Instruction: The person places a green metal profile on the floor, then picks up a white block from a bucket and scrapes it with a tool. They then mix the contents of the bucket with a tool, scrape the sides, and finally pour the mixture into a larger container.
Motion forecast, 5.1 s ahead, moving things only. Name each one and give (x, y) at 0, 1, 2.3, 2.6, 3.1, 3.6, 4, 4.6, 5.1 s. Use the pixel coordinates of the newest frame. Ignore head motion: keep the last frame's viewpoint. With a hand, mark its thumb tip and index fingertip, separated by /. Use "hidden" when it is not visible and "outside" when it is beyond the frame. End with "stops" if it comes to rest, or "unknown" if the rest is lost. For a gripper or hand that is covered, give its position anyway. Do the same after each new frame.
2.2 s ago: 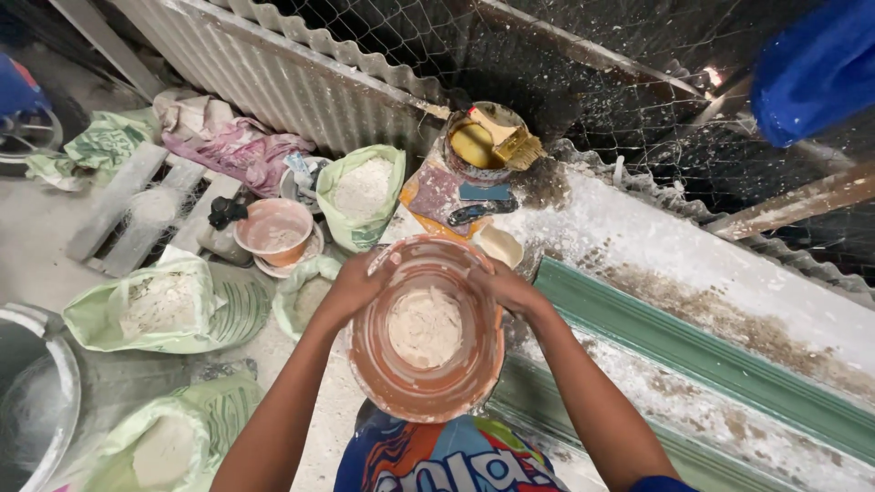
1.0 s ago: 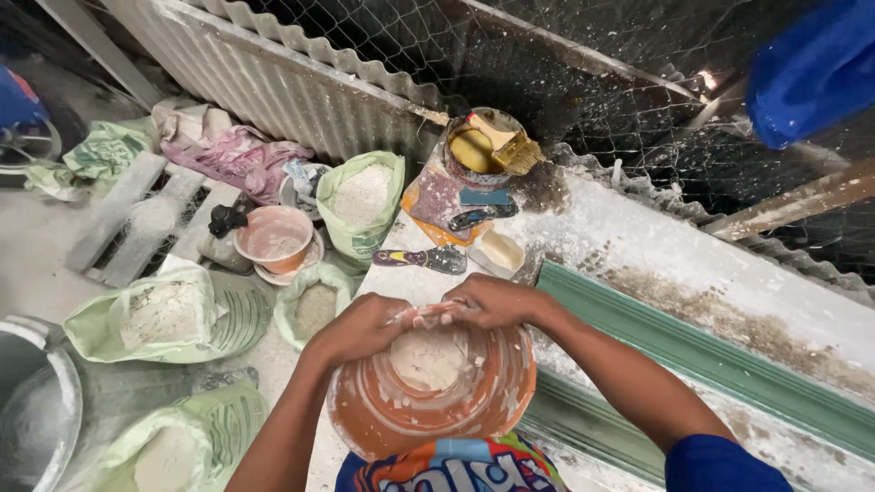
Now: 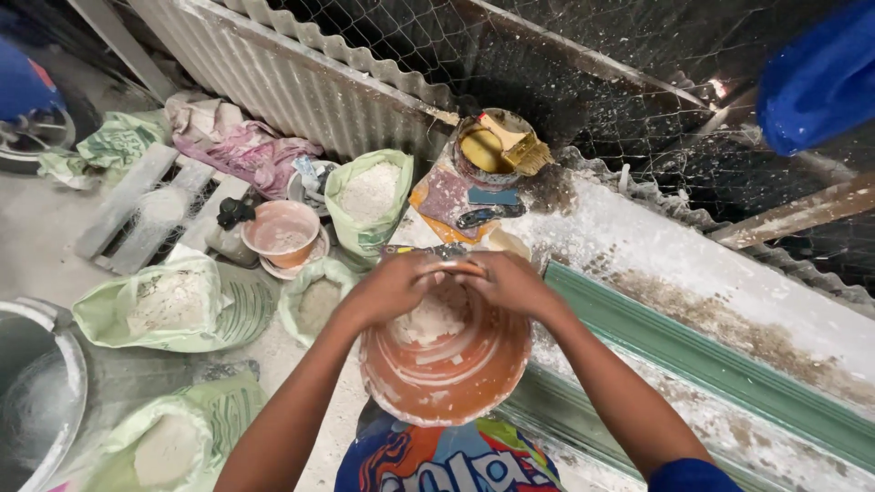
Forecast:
orange plastic bucket: (444, 347) (428, 329) (440, 316) (431, 316) (426, 317) (422, 319) (434, 330) (420, 329) (415, 337)
purple and yellow handled putty knife: (425, 251) hidden (387, 221) (447, 259) (487, 292) (448, 271) (440, 271) (482, 288) (439, 281)
left hand: (433, 284)/(439, 278) (395, 266)/(398, 256) (375, 263)/(359, 247) (432, 291)/(425, 273) (461, 320)/(464, 300) (433, 292)/(430, 285) (425, 294)/(414, 294) (454, 320)/(456, 310) (416, 313)/(411, 295)
right hand: (462, 282)/(472, 281) (479, 302)/(484, 281) (493, 271)/(488, 269) (485, 256)/(478, 247) (486, 252)/(476, 244) (486, 259)/(479, 254) (471, 252)/(459, 252) (497, 246)/(467, 252) (473, 266)/(459, 262)

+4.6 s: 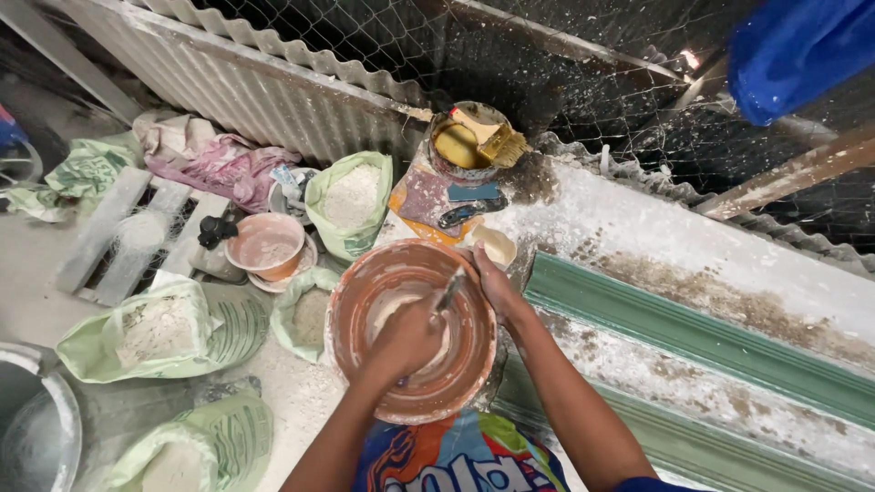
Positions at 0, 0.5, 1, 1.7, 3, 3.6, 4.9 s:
orange plastic bucket: (412, 331) (406, 340) (396, 335) (405, 338) (393, 310) (394, 315) (409, 322)
purple and yellow handled putty knife: (444, 301) (396, 294) (394, 291) (405, 294) (410, 268) (386, 264) (452, 314)
left hand: (441, 323)/(444, 311) (402, 318)/(397, 299) (394, 309)/(387, 293) (402, 314)/(398, 300) (411, 294)/(414, 288) (379, 284)/(380, 282) (454, 329)/(455, 328)
right hand: (484, 242)/(455, 250) (460, 264)/(446, 261) (448, 262)/(445, 257) (459, 234)/(444, 238) (440, 238)/(433, 236) (446, 245)/(440, 237) (443, 246)/(436, 239)

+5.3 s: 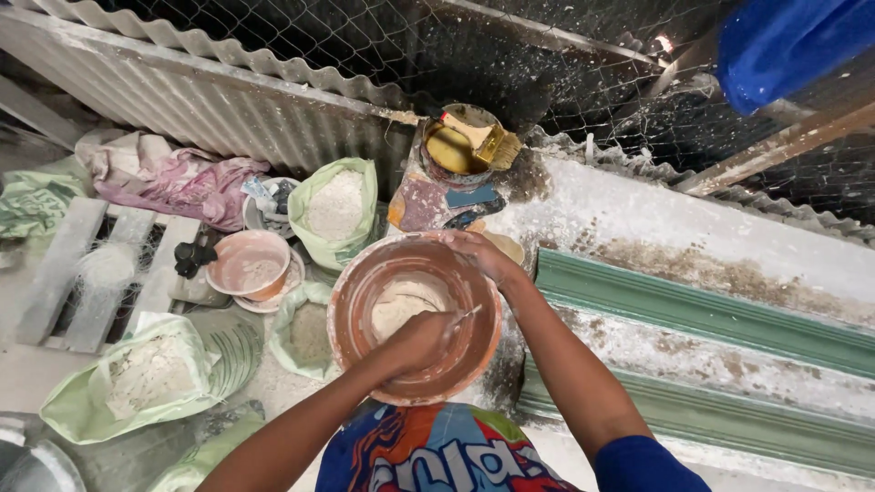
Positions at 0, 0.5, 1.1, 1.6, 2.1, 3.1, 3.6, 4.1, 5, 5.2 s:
orange plastic bucket: (416, 318) (414, 320) (411, 322) (401, 306) (396, 299) (389, 307) (396, 319) (389, 322) stops
purple and yellow handled putty knife: (458, 321) (439, 279) (433, 272) (423, 255) (419, 304) (415, 261) (377, 306) (402, 316) (381, 320) (371, 320)
left hand: (452, 333)/(457, 337) (431, 295)/(431, 294) (437, 286)/(433, 288) (419, 278)/(420, 277) (440, 286)/(441, 267) (415, 276)/(410, 277) (378, 282)/(379, 258) (420, 292)/(419, 280) (417, 297)/(413, 297) (397, 285)/(388, 292)
right hand: (452, 240)/(443, 236) (447, 241)/(437, 236) (444, 239)/(436, 239) (446, 227)/(437, 228) (449, 227)/(443, 228) (433, 226)/(427, 229) (462, 238)/(453, 234) (441, 254)/(437, 243) stops

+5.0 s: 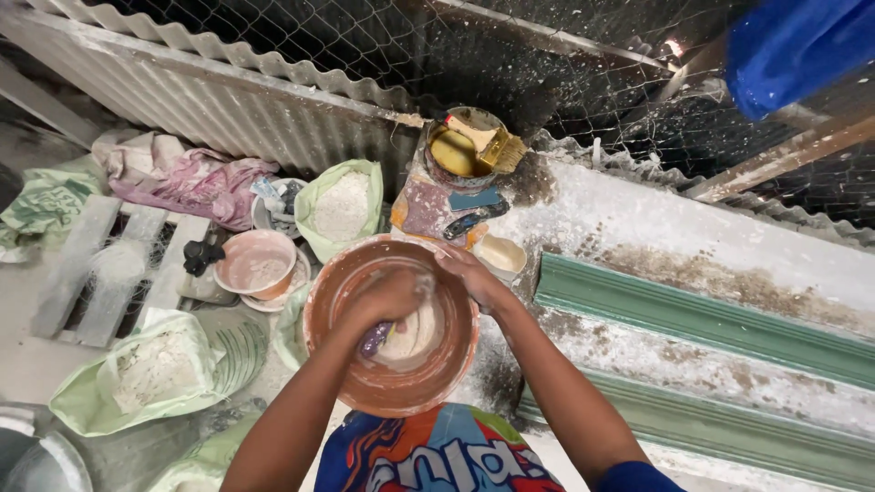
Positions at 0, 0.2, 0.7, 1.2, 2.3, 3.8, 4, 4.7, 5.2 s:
orange plastic bucket: (391, 325) (391, 325) (394, 325) (402, 320) (388, 326) (387, 327) (386, 327) (401, 300) (384, 298)
purple and yellow handled putty knife: (384, 328) (374, 328) (405, 337) (385, 333) (381, 327) (388, 325) (376, 322) (435, 311) (441, 317)
left hand: (420, 306)/(417, 305) (400, 293)/(392, 299) (438, 305)/(433, 312) (405, 302)/(394, 305) (413, 304)/(400, 305) (431, 303)/(424, 304) (413, 289)/(400, 288) (427, 319)/(426, 322) (427, 277)/(427, 296)
right hand: (448, 257)/(441, 247) (449, 259)/(443, 248) (452, 261)/(447, 249) (452, 275)/(464, 252) (442, 267)/(439, 254) (435, 258)/(435, 247) (432, 255)/(434, 246) (421, 235)/(408, 231) (379, 240)/(372, 235)

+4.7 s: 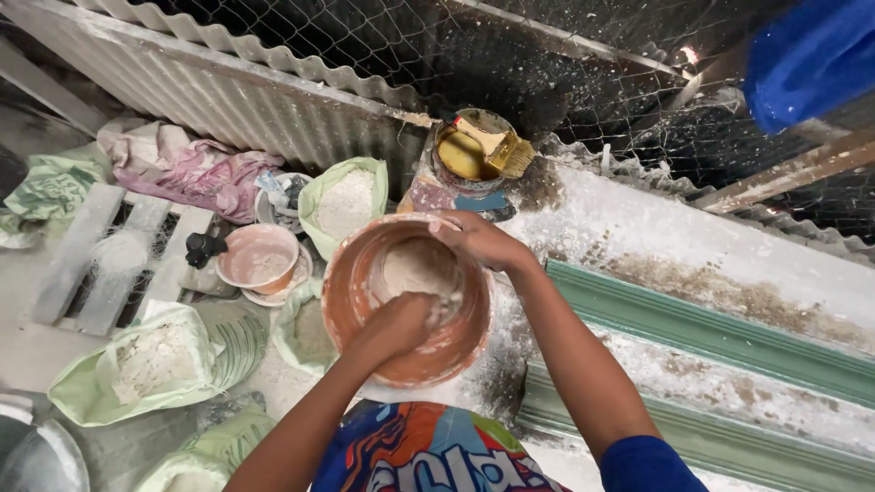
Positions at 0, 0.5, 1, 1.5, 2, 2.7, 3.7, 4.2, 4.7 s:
orange plastic bucket: (407, 298) (391, 295) (394, 297) (382, 295) (375, 281) (367, 284) (406, 269) (430, 286) (404, 301)
purple and yellow handled putty knife: (440, 310) (446, 316) (425, 352) (394, 345) (422, 354) hidden (404, 316) (407, 328) (409, 293)
left hand: (433, 318)/(431, 321) (434, 276)/(433, 295) (435, 321)/(428, 331) (403, 307)/(398, 313) (444, 305)/(438, 318) (346, 285)/(339, 272) (424, 298)/(423, 278) (437, 308)/(433, 305) (442, 285)/(438, 283)
right hand: (430, 234)/(417, 230) (388, 238)/(381, 232) (391, 239)/(382, 232) (371, 238)/(366, 231) (375, 222)/(367, 215) (364, 225)/(356, 217) (470, 281)/(492, 260) (484, 243)/(484, 221) (458, 250)/(454, 232)

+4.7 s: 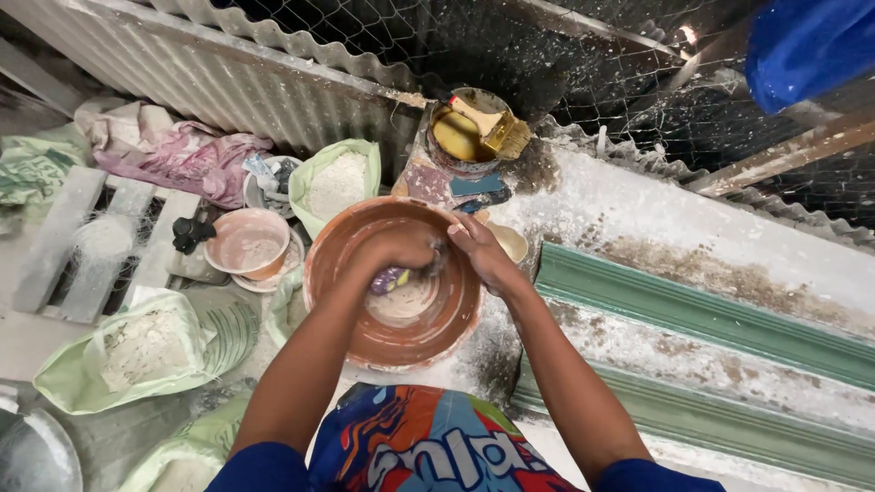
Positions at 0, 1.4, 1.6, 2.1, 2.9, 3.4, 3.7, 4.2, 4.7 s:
orange plastic bucket: (394, 283) (381, 296) (380, 295) (393, 276) (375, 268) (367, 280) (367, 285) (358, 289) (358, 285)
purple and yellow handled putty knife: (399, 275) (391, 318) (384, 318) (439, 282) (424, 327) (392, 352) (393, 347) (423, 329) (374, 316)
left hand: (433, 266)/(429, 264) (426, 291)/(419, 288) (420, 282)/(409, 282) (439, 250)/(439, 265) (436, 284)/(429, 297) (414, 314)/(408, 325) (403, 312)/(394, 318) (431, 291)/(426, 294) (400, 290)/(388, 290)
right hand: (449, 230)/(445, 212) (435, 236)/(426, 224) (437, 236)/(428, 224) (441, 222)/(432, 210) (421, 214)/(414, 203) (397, 229)/(388, 219) (386, 231)/(379, 221) (363, 232)/(359, 222) (345, 225)/(345, 222)

